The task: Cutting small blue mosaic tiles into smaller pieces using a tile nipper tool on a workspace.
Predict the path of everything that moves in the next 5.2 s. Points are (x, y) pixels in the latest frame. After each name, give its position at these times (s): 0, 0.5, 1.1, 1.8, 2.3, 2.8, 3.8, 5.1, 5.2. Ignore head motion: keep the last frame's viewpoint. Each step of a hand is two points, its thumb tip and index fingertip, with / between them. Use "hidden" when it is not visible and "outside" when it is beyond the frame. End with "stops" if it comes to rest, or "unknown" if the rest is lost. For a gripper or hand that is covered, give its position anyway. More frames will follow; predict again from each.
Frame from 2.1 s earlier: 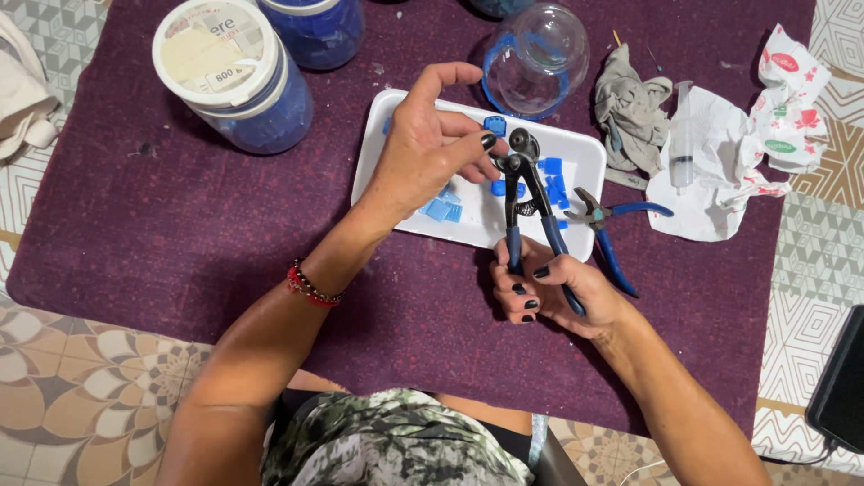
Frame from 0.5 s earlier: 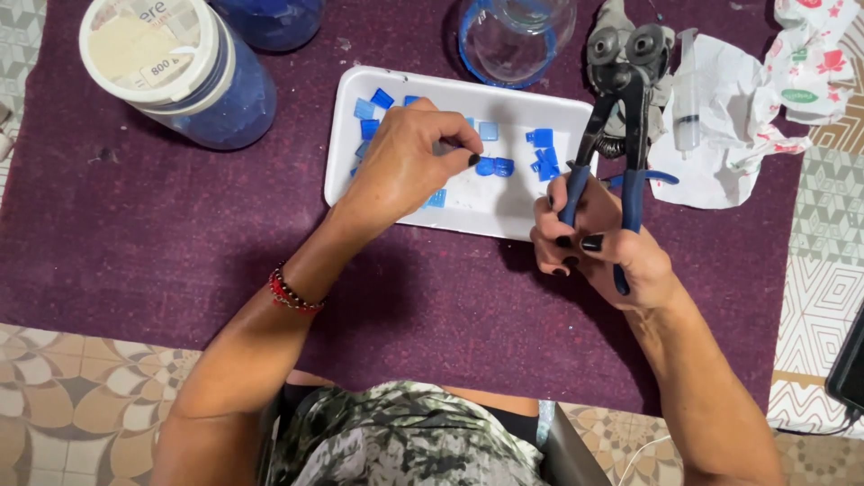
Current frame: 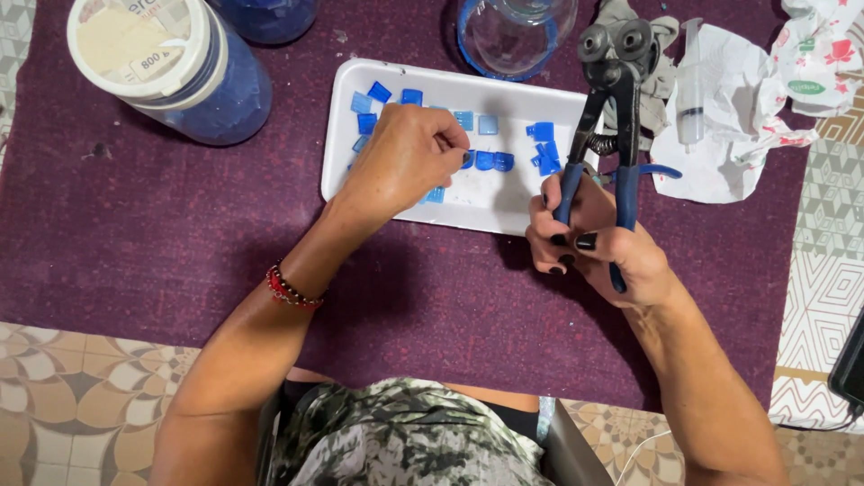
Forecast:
blue-handled wheeled tile nipper: (605, 138) (595, 143) (588, 145) (587, 144) (585, 143) (598, 140) (607, 145) (568, 157) (563, 158)
left hand: (455, 156)/(465, 154) (441, 156)/(459, 132) (452, 170)/(477, 126) (443, 159)/(477, 117) (447, 167)/(470, 128) (466, 173)/(493, 116) (485, 182)/(538, 143) (321, 111)/(366, 98) (328, 115)/(375, 108)
right hand: (581, 253)/(550, 202) (574, 258)/(544, 207) (571, 259)/(537, 208) (570, 260)/(536, 209) (569, 260)/(537, 209) (582, 260)/(551, 209) (586, 267)/(551, 215) (570, 269)/(537, 226) (570, 269)/(535, 227)

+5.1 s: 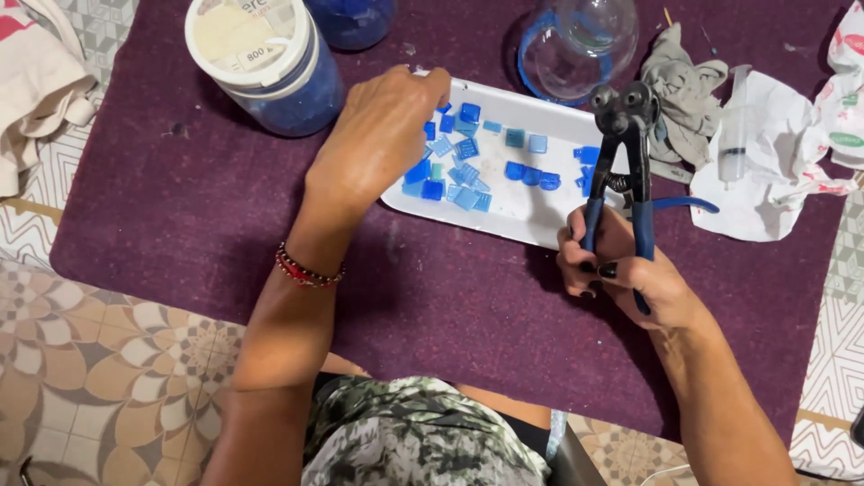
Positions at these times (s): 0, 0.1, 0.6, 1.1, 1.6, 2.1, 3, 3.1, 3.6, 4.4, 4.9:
blue-handled wheeled tile nipper: (621, 178) (616, 179) (600, 189) (572, 196) (567, 198) (566, 199) (565, 199) (567, 198) (567, 197) (566, 203) (563, 204)
dark blue mosaic tile: (470, 113) (470, 113) (519, 130) (528, 132) (521, 129) (523, 135) (525, 131) (526, 132) (511, 96) (530, 144) (530, 144)
left hand: (389, 113)/(431, 106) (393, 118)/(436, 115) (515, 134)/(527, 122) (516, 143)/(530, 109) (519, 141)/(522, 98) (520, 144)/(521, 123) (528, 147)/(533, 120) (526, 148)/(532, 120) (520, 110)/(506, 93) (523, 154)/(532, 134) (521, 149)/(537, 130)
right hand: (612, 284)/(583, 240) (612, 284)/(580, 241) (604, 289)/(569, 250) (579, 285)/(542, 260) (572, 282)/(537, 260) (571, 284)/(534, 262) (572, 284)/(534, 261) (572, 284)/(534, 258) (575, 283)/(539, 256) (574, 293)/(531, 265) (578, 299)/(526, 264)

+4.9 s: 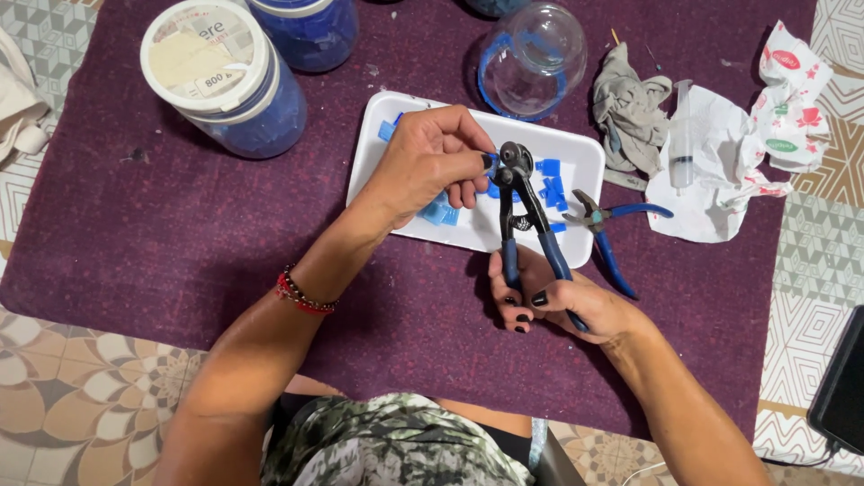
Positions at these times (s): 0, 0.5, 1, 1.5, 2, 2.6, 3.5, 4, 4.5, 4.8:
right hand: (543, 311)/(492, 279) (541, 315)/(485, 276) (543, 312)/(484, 273) (545, 303)/(495, 280) (535, 298)/(501, 274) (542, 305)/(482, 271) (538, 307)/(481, 267) (536, 299)/(488, 267) (548, 305)/(476, 267) (547, 310)/(479, 269)

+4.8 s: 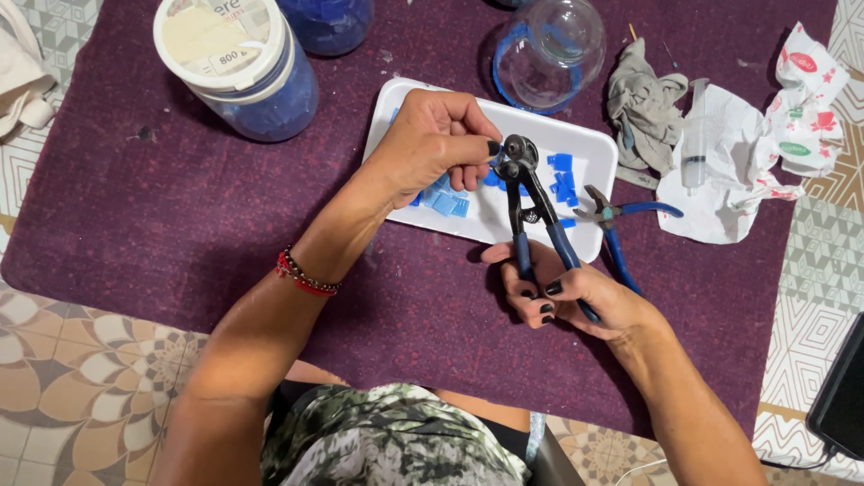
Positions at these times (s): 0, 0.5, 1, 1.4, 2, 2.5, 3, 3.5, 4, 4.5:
blue-handled wheeled tile nipper: (532, 213) (532, 210) (532, 213) (531, 213) (546, 207) (556, 195) (541, 207) (537, 209) stops
dark blue mosaic tile: (497, 154) (491, 154) (498, 154) (495, 153) (496, 140) (498, 131) (502, 140) (501, 147) (497, 151) (493, 148)
left hand: (491, 155)/(496, 149) (485, 153)/(492, 149) (485, 153)/(505, 142) (483, 152)/(502, 144) (488, 145)/(501, 130) (492, 141)/(509, 118) (493, 155)/(495, 132) (490, 159)/(494, 138) (486, 162)/(491, 143) (481, 161)/(482, 146)
right hand: (556, 304)/(486, 261) (545, 289)/(496, 263) (558, 300)/(481, 259) (560, 303)/(486, 261) (560, 291)/(505, 268) (565, 279)/(517, 253) (553, 293)/(508, 260) (552, 295)/(504, 263) (554, 294)/(511, 269) (543, 284)/(514, 271)

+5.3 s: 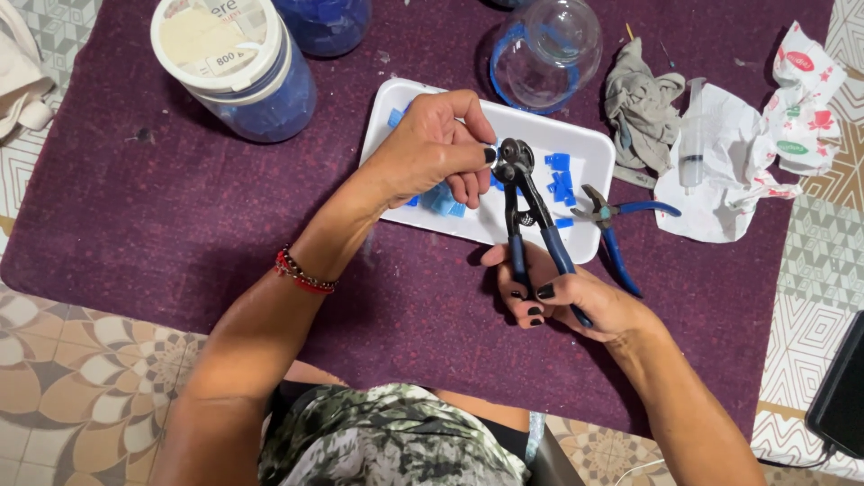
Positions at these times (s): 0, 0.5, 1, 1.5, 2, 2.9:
blue-handled wheeled tile nipper: (527, 215) (528, 212) (548, 197) (532, 208) stops
left hand: (482, 164)/(487, 145) (479, 160)/(482, 147) (487, 154)/(504, 139) (480, 155)/(491, 135) stops
right hand: (546, 307)/(487, 263) (543, 291)/(501, 269) (558, 272)/(522, 257) (548, 293)/(500, 263) (550, 303)/(488, 263) (540, 298)/(515, 275)

